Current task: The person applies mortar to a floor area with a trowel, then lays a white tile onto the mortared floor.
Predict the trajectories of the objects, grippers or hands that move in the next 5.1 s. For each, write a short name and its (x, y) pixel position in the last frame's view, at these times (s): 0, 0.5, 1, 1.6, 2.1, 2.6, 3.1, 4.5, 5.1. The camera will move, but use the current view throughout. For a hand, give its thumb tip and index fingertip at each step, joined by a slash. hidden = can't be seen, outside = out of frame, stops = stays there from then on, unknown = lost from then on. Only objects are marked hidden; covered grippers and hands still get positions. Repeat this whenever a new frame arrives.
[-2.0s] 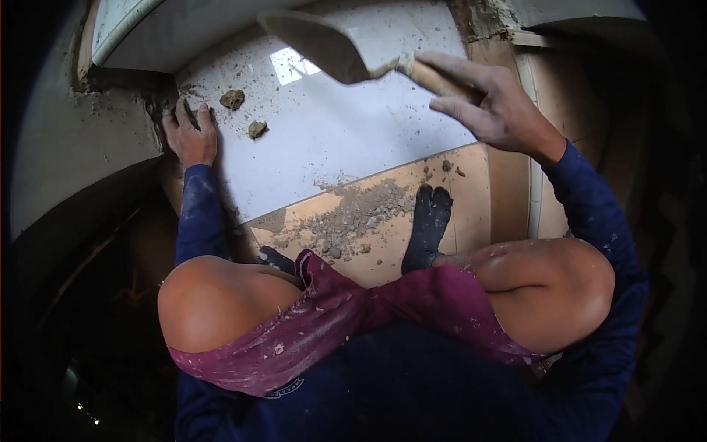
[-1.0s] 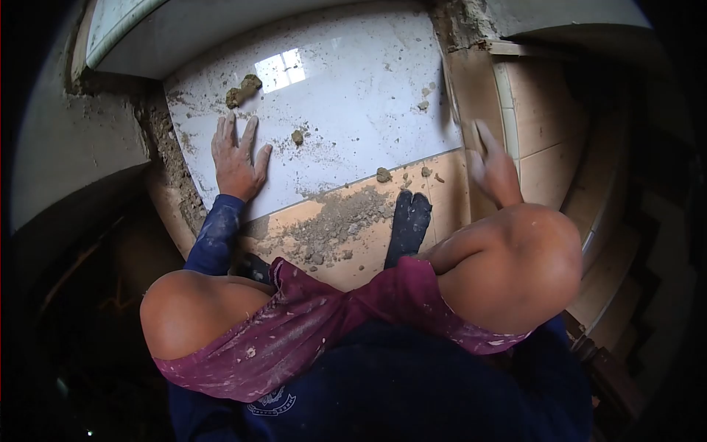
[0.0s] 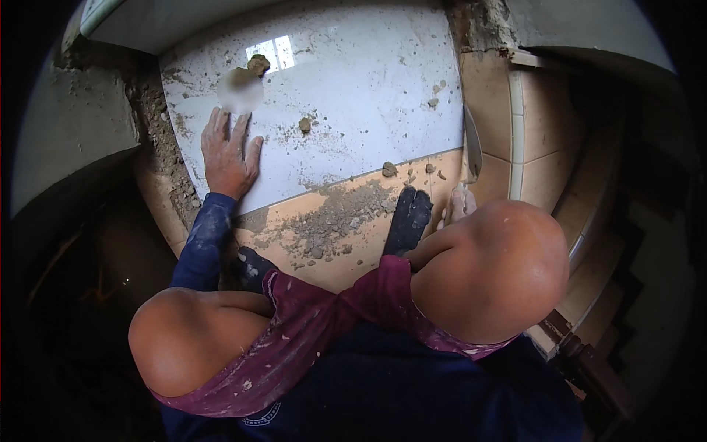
metal trowel with wooden handle: (472, 158) (475, 139) (474, 185) (315, 77) (294, 82) (146, 134) (152, 122) (149, 121) (181, 188)
brownish clump of mortar: (245, 75) (245, 75) (217, 86) hidden hidden hidden hidden hidden hidden
left hand: (256, 139)/(248, 111) (257, 139)/(249, 111) (244, 91)/(224, 63) (178, 90)/(159, 77) (179, 82)/(160, 72) (163, 181)/(170, 155) (174, 148)/(174, 135) (163, 157)/(173, 131) (204, 220)/(201, 199)
right hand: (460, 182)/(454, 182) (455, 144)/(451, 146) (446, 189)/(443, 190) (381, 113)/(374, 81) (345, 125)/(338, 85) (170, 169)/(168, 133) (178, 155)/(177, 124) (174, 158)/(178, 117) (203, 216)/(203, 185)

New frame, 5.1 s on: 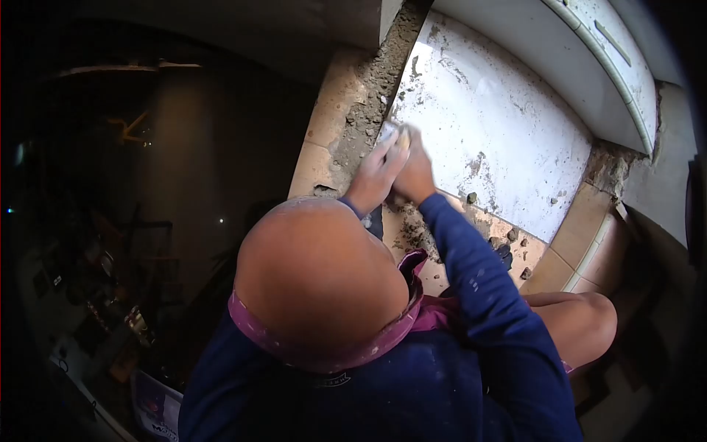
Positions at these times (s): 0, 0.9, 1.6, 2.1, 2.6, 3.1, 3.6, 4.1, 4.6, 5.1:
metal trowel with wooden handle: (392, 110) (597, 199) (478, 206) (499, 213) (477, 205) (514, 225) (536, 211) (455, 200) (432, 198) (478, 198)
left hand: (401, 151)/(398, 134) (381, 155)/(379, 144) (411, 227)/(411, 216) (393, 208)/(385, 176) (429, 207)/(430, 187) (470, 206)/(466, 203) (469, 239)/(484, 220) (393, 197)/(383, 175) (358, 184)/(356, 171) (397, 195)/(391, 171)
right hand: (389, 146)/(405, 126) (579, 271)/(594, 226) (514, 203)/(516, 198) (529, 208)/(533, 207) (515, 201)/(509, 197) (546, 216)/(541, 215) (560, 233)/(559, 225) (487, 209)/(480, 201) (466, 191)/(467, 190) (523, 194)/(516, 191)

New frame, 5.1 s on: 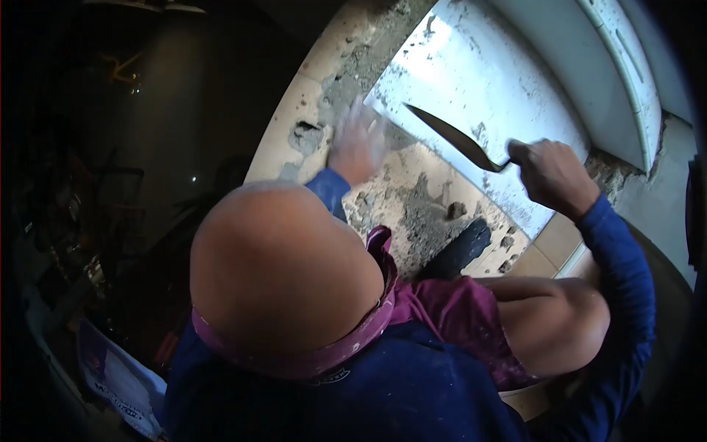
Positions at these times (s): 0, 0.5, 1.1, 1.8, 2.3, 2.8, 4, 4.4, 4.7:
metal trowel with wooden handle: (481, 157) (460, 25) (466, 93) (479, 59) (532, 83) (429, 6) (406, 14) (412, 14) (398, 26)
left hand: (388, 145)/(386, 118) (405, 70)/(403, 48) (396, 41)/(404, 33) (428, 29)/(424, 27) (431, 34)/(428, 12) (409, 61)/(408, 37) unknown
right hand: (530, 161)/(522, 157) (474, 45)/(474, 49) (488, 118)/(487, 122) (515, 93)/(513, 76) (562, 123)/(558, 101) (447, 29)/(446, 19) (418, 35)/(428, 28) (405, 42)/(414, 31) (406, 53)/(413, 44)

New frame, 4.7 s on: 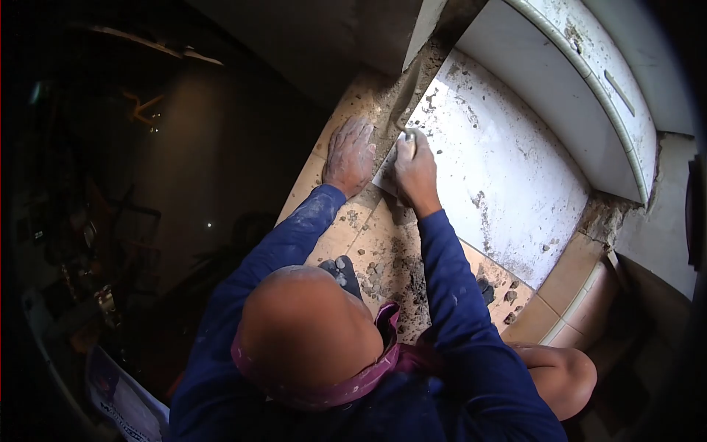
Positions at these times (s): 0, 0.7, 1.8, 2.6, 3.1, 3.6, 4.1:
metal trowel with wooden handle: (400, 110) (384, 125) (415, 110) (400, 128) (388, 137) (402, 120) (434, 122)
left hand: (372, 147)/(369, 124) (362, 143)/(361, 123) (366, 123)/(371, 108) (370, 128)/(374, 112) (369, 125)/(374, 110) (370, 129)/(374, 113) (395, 120)/(397, 102)
right hand: (407, 139)/(414, 127) (387, 156)/(399, 142) (388, 154)/(409, 139) (389, 163)/(405, 148) (388, 165)/(401, 151) (391, 165)/(404, 150) (417, 164)/(431, 154)

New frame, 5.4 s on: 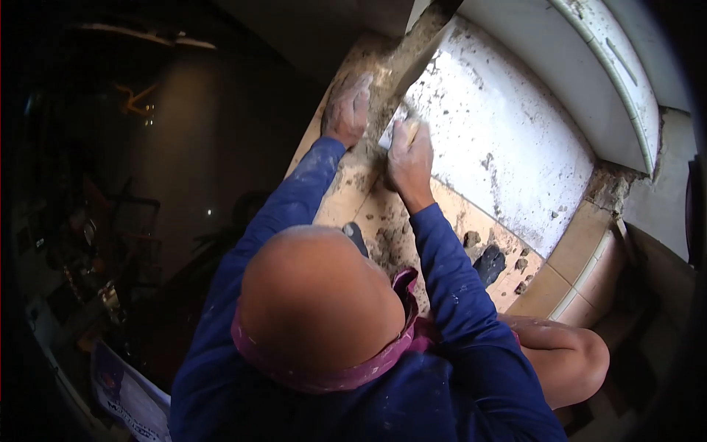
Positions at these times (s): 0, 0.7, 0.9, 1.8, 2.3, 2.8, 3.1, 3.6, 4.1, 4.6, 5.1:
metal trowel with wooden handle: (402, 88) (410, 93) (411, 90) (397, 98) (387, 105) (399, 92) (389, 102) (398, 95) (392, 97) (399, 91) (417, 72)
right hand: (392, 128)/(400, 128) (388, 135)/(400, 139) (390, 134)/(399, 138) (380, 132)/(390, 135) (379, 134)/(389, 136) (380, 127)/(390, 128) (385, 128)/(393, 126) (393, 122)/(399, 126) (393, 119)/(400, 127) (394, 118)/(402, 124) (402, 109)/(408, 119)

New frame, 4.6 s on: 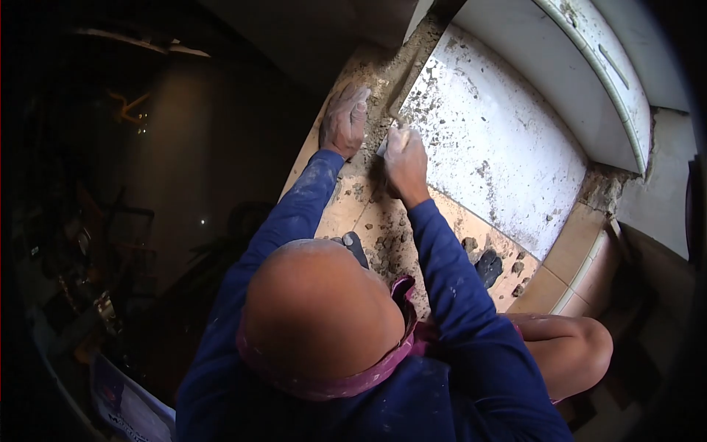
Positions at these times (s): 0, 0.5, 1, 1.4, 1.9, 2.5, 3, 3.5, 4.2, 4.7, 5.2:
metal trowel with wooden handle: (398, 102) (415, 83) (402, 102) (394, 110) (392, 120) (379, 134) (455, 88) (538, 174) (528, 180) (520, 168) (515, 134)
left hand: (362, 103)/(367, 91) (362, 105)/(367, 93) (363, 103)/(368, 91) (362, 104)/(368, 93) (353, 107)/(363, 96) (341, 105)/(356, 95) (387, 98)/(388, 83) (394, 147)/(393, 125) (395, 171)/(382, 141) (435, 144)/(428, 107) (465, 142)/(462, 108)
right hand: (393, 129)/(401, 135) (401, 120)/(406, 129) (401, 128)/(409, 135) (392, 138)/(398, 143) (380, 160)/(389, 164) (371, 181)/(380, 182) (436, 130)/(436, 145) (550, 207)/(557, 208) (546, 206)/(557, 206) (547, 201)/(555, 193) (537, 172)/(536, 168)

